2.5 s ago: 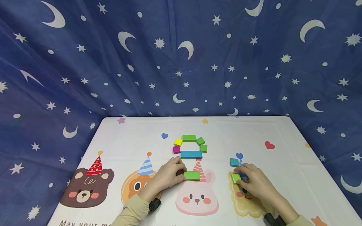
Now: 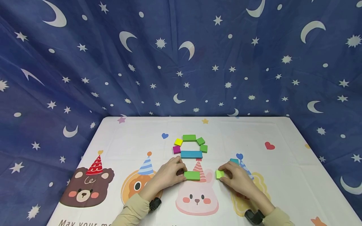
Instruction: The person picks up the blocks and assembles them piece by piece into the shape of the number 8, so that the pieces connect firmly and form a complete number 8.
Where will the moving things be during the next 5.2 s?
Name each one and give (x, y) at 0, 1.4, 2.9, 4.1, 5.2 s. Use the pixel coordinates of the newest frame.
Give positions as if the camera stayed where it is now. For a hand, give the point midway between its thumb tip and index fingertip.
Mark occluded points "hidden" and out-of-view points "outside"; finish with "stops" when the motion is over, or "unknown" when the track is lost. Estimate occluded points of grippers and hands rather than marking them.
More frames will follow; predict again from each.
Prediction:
small light green square block: (219, 175) (208, 170) (204, 169) stops
right hand: (218, 175) (205, 170) (202, 170) (214, 163) (231, 159)

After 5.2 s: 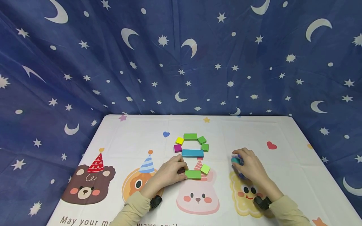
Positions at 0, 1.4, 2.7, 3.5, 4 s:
small teal square block: (235, 161) (234, 161) (220, 159) (213, 159) (210, 159)
right hand: (233, 158) (232, 161) (218, 159) (211, 158) (210, 158)

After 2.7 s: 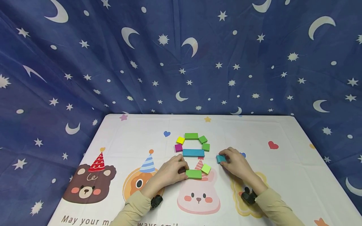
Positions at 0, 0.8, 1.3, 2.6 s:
small teal square block: (221, 159) (214, 159) (211, 159) (207, 160)
right hand: (219, 158) (212, 158) (211, 158) (207, 159)

